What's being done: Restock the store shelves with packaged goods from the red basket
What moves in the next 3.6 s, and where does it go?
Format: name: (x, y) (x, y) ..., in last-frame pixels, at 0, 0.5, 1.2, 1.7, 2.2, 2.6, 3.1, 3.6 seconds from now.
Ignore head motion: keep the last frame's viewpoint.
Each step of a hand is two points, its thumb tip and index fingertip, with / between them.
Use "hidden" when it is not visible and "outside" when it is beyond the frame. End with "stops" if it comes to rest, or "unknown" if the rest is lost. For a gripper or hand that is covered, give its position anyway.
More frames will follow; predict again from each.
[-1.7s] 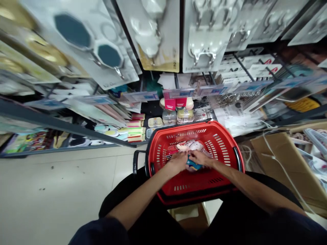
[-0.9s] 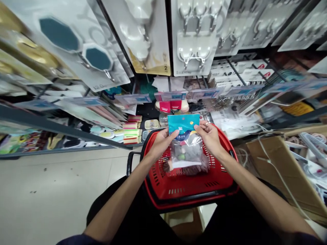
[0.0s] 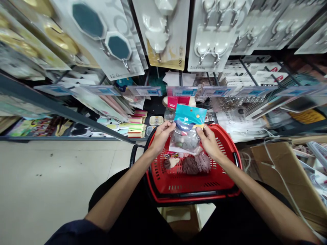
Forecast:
clear bag with teal header: (188, 130) (188, 132) (190, 127) (158, 121) (128, 106) (130, 107) (132, 103) (127, 101)
left hand: (176, 123)/(172, 130) (177, 127)/(174, 126) (184, 135)/(183, 127) (148, 119)/(149, 120) (106, 112)/(98, 106) (109, 113)/(100, 106) (112, 114)/(102, 107) (105, 107)/(110, 105)
right hand: (197, 128)/(193, 128) (201, 125)/(201, 126) (197, 129)/(197, 123) (157, 122)/(159, 115) (116, 110)/(123, 98) (118, 112)/(127, 100) (124, 103)/(132, 93) (110, 100)/(118, 97)

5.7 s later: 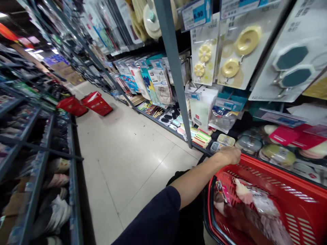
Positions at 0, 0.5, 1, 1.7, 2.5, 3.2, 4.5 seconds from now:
cream sponge with pink tag: (220, 203) (220, 203) (227, 196) (277, 214) (292, 220) (326, 231) outside
left hand: (239, 161)/(237, 158) (240, 159)/(238, 158) (251, 162)/(250, 163) (276, 212)/(270, 209) (293, 214)/(280, 205) (303, 209)/(297, 209) (305, 191)/(294, 188)

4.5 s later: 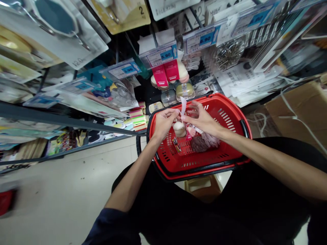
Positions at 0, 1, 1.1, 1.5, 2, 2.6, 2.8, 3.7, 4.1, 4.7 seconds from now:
cream sponge with pink tag: (179, 128) (182, 121) (182, 121) (183, 120) (182, 118) (170, 88) (171, 87) (173, 86) stops
left hand: (179, 110)/(179, 112) (180, 111)/(182, 110) (180, 110)/(181, 110) (180, 110)/(181, 111) (180, 107)/(180, 106) (158, 66)/(160, 65) (157, 67)/(158, 60) (158, 65)/(159, 58) (154, 72)/(157, 71) (160, 87)/(161, 79)
right hand: (181, 118)/(185, 105) (186, 114)/(182, 106) (188, 112)/(184, 107) (185, 120)/(184, 116) (179, 112)/(180, 109) (166, 65)/(167, 65) (167, 61)/(166, 60) (169, 63)/(165, 57) (176, 66)/(174, 57) (174, 74)/(180, 49)

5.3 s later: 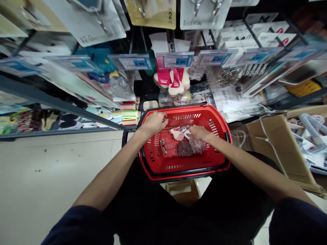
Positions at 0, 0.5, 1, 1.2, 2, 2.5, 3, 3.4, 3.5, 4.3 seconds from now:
pale pink sponge with tag: (177, 135) (177, 135) (174, 137) (172, 139) (187, 117) (191, 128) (189, 124) (191, 129) (186, 129) (182, 130)
left hand: (167, 120)/(167, 118) (167, 127)/(164, 125) (159, 129)/(159, 126) (166, 133)/(168, 128) (184, 106)/(185, 106) (195, 126)/(195, 118) (191, 120)/(191, 119) (194, 124)/(192, 126) (197, 121)/(193, 126) (188, 114)/(189, 117)

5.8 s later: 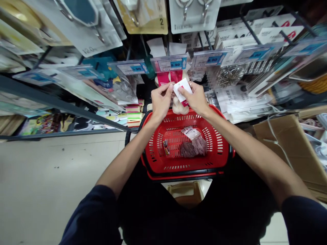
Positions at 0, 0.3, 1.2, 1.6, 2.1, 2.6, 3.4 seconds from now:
pale pink sponge with tag: (179, 105) (172, 101) (173, 97) (176, 96) (175, 93) (175, 96) (172, 98)
left hand: (175, 84)/(177, 85) (168, 74)/(170, 78) (165, 72)/(166, 73) (164, 73)/(168, 70) (164, 74)/(169, 68) (163, 74)/(167, 69) (181, 146)/(178, 144)
right hand: (177, 87)/(178, 89) (174, 74)/(175, 77) (171, 71)/(174, 77) (180, 70)/(180, 77) (181, 70)/(180, 75) (180, 71)/(179, 70) (192, 154)/(193, 150)

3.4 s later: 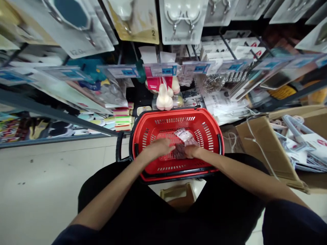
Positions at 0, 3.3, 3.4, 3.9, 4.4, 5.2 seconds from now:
mauve mesh bath pouf: (190, 146) (185, 146) (187, 146) (172, 147) (173, 141) (182, 138)
left hand: (174, 147)/(170, 145) (173, 135)/(174, 133) (172, 135)/(175, 133) (168, 143)/(169, 142) (171, 129)/(167, 130) (174, 130)/(175, 124)
right hand: (184, 155)/(185, 151) (186, 150)/(187, 146) (190, 150)/(190, 146) unknown

